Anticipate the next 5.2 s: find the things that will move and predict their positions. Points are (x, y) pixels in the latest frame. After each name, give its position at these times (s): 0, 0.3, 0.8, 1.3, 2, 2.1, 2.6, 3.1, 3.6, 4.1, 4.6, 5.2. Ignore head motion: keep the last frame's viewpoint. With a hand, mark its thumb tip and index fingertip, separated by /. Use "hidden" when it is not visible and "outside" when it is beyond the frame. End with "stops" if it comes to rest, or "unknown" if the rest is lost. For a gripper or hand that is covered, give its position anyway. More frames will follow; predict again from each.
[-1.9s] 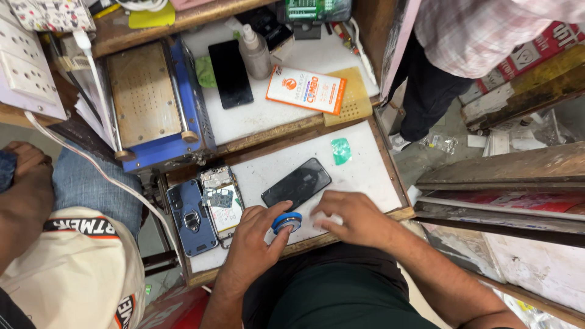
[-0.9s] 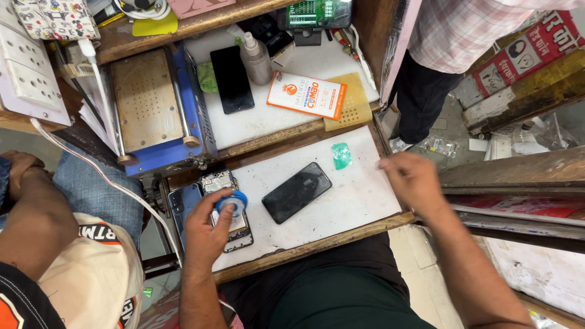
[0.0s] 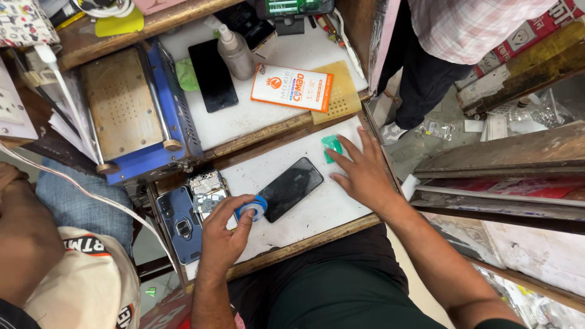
blue spool of thin wire: (251, 209) (255, 215) (273, 213) (267, 202) (268, 194) (269, 195) (253, 190) (262, 190) (258, 194) (262, 199) (278, 208) (274, 217)
left hand: (254, 211)/(253, 198) (256, 217)/(255, 202) (275, 215)/(274, 201) (267, 205)/(260, 191) (268, 198)/(260, 183) (269, 198)/(261, 183) (251, 193)/(241, 181) (263, 193)/(246, 176) (258, 198)/(244, 186) (261, 201)/(249, 188) (279, 213)/(271, 195) (277, 221)/(270, 203)
right hand: (333, 177)/(329, 155) (338, 167)/(336, 164) (413, 168)/(408, 159) (279, 217)/(279, 219) (290, 203)/(284, 191) (280, 206)/(281, 206) (313, 178)/(310, 181) (281, 207)/(276, 192) (310, 181)/(309, 183) (333, 172)/(331, 176) (314, 189)/(304, 172) (377, 152)/(369, 158)

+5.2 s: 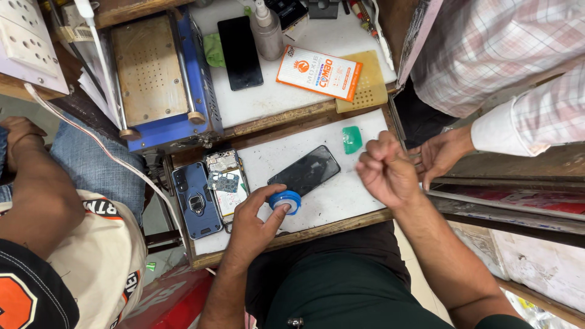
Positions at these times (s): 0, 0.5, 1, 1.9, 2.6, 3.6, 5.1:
blue spool of thin wire: (284, 202) (251, 196) (245, 203) (299, 203) (279, 201) (283, 196) (286, 197)
left hand: (287, 207)/(282, 188) (252, 198)/(250, 184) (247, 206)/(241, 186) (299, 211)/(295, 189) (279, 209)/(274, 189) (285, 201)/(269, 181) (285, 203)/(273, 179)
right hand: (397, 147)/(387, 153) (388, 169)/(389, 166) (511, 218)/(515, 213) (316, 206)/(315, 200) (403, 155)/(396, 160) (321, 193)/(319, 191) (355, 203)/(357, 180)

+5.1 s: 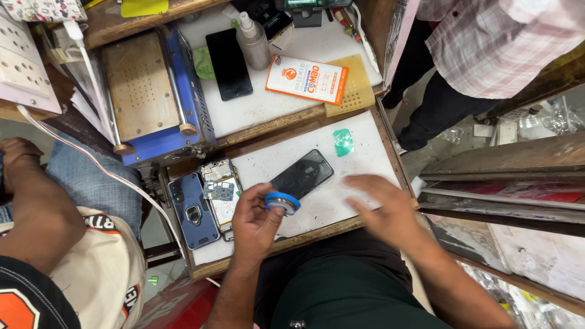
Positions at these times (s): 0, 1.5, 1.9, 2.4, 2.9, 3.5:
blue spool of thin wire: (282, 203) (281, 201) (283, 204) (274, 207) (270, 204) (278, 202)
left hand: (281, 208)/(269, 186) (281, 206)/(266, 186) (285, 209)/(269, 189) (276, 212)/(262, 192) (272, 208)/(255, 190) (280, 206)/(275, 193)
right hand: (351, 204)/(351, 181) (304, 206)/(307, 201) (307, 221)/(309, 190) (345, 187)/(337, 197) (344, 187)/(336, 198) (373, 187)/(366, 203)

